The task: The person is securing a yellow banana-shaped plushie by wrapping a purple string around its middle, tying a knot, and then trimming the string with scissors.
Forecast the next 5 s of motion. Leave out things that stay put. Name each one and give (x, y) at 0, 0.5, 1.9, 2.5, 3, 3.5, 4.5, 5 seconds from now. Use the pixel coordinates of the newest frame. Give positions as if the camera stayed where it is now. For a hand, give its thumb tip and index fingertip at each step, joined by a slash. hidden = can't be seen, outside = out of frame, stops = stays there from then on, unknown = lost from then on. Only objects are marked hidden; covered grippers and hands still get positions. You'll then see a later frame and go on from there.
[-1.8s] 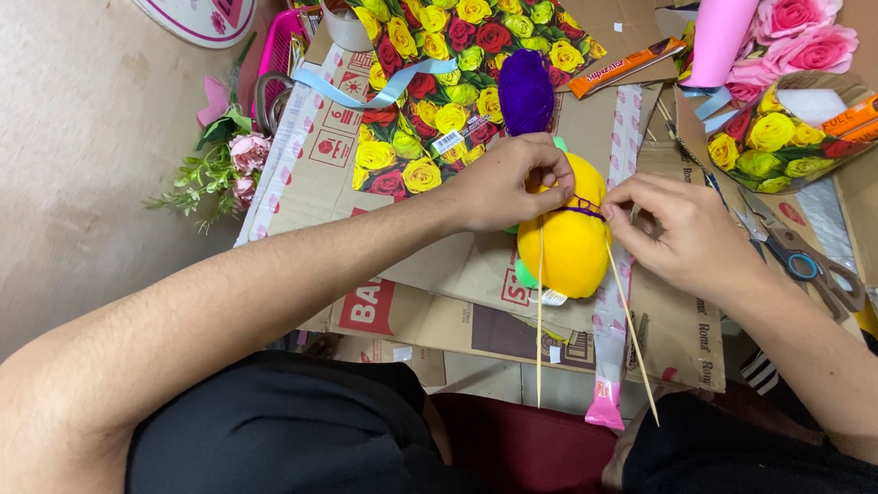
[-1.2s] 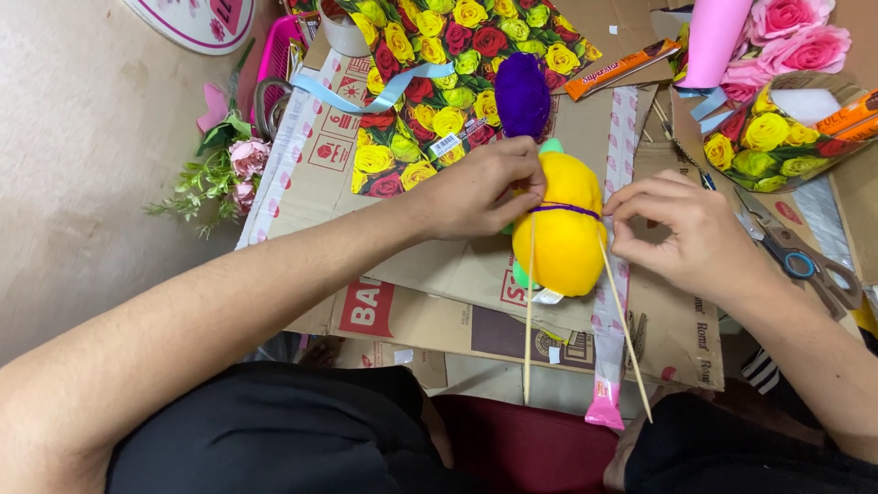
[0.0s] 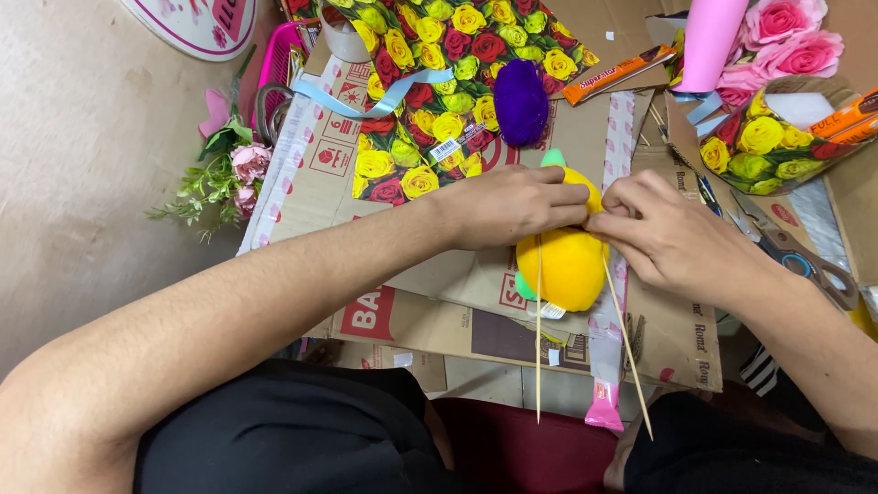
yellow banana plushie with tied-on skewers: (562, 236) (562, 238) (577, 228) (625, 96) (588, 83) (603, 86) (613, 64) (678, 73)
left hand: (556, 220)/(575, 221) (564, 220)/(573, 222) (560, 203)/(538, 223) (612, 151)/(544, 125) (633, 157)/(614, 113) (628, 172)/(604, 105) (656, 152)/(601, 87) (675, 127)/(653, 96)
right hand: (601, 236)/(588, 224) (602, 237)/(589, 222) (602, 225)/(611, 191) (640, 171)/(685, 107) (608, 176)/(656, 103) (637, 162)/(655, 105) (622, 187)/(612, 135) (653, 166)/(644, 115)

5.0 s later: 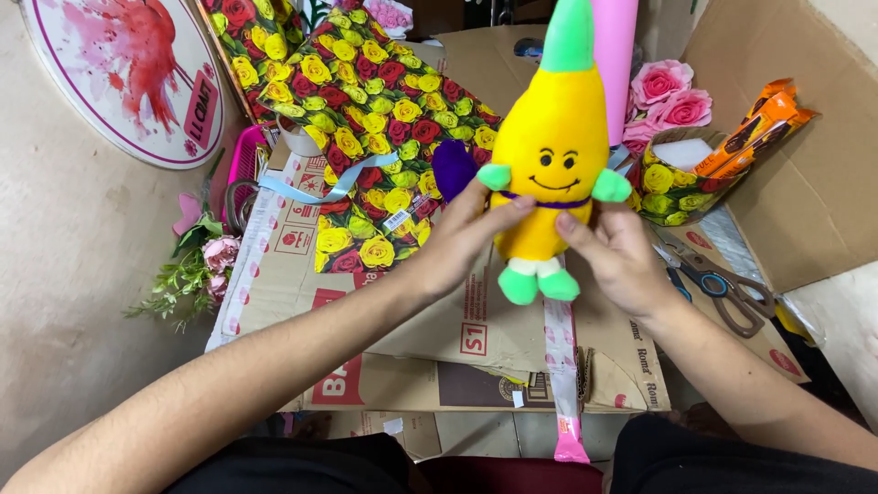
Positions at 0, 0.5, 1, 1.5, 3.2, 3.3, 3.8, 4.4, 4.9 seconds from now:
yellow banana plushie with tied-on skewers: (551, 155) (554, 158) (547, 170) (587, 165) hidden outside (687, 27) (676, 53) (687, 50)
rose-patterned box with foam and orange snack packs: (675, 181) (675, 181) (675, 181) (675, 181) (628, 167) (610, 188) (528, 238) stops
left hand: (543, 202)/(538, 172) (535, 210)/(516, 157) (521, 209)/(515, 153) (558, 209)/(554, 151) (596, 161)/(596, 136) (570, 172)/(569, 152) (507, 252)/(487, 205) (560, 260)/(501, 196) (549, 261)/(501, 177)
right hand: (554, 224)/(542, 184) (577, 200)/(569, 161) (592, 206)/(571, 182) (573, 211)/(583, 162) unknown

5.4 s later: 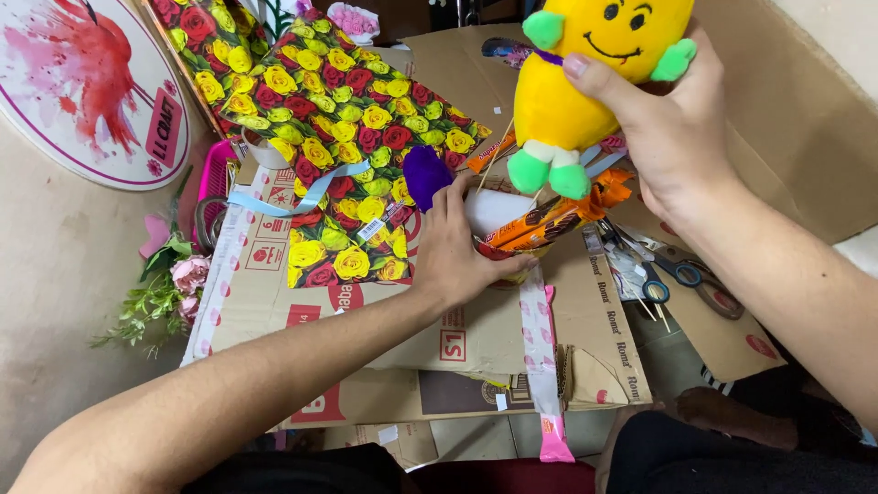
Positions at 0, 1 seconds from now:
yellow banana plushie with tied-on skewers: (597, 44) (562, 61)
left hand: (533, 258)/(471, 174) (479, 190)/(464, 147)
right hand: (575, 69)/(622, 15) (545, 84)/(584, 24)

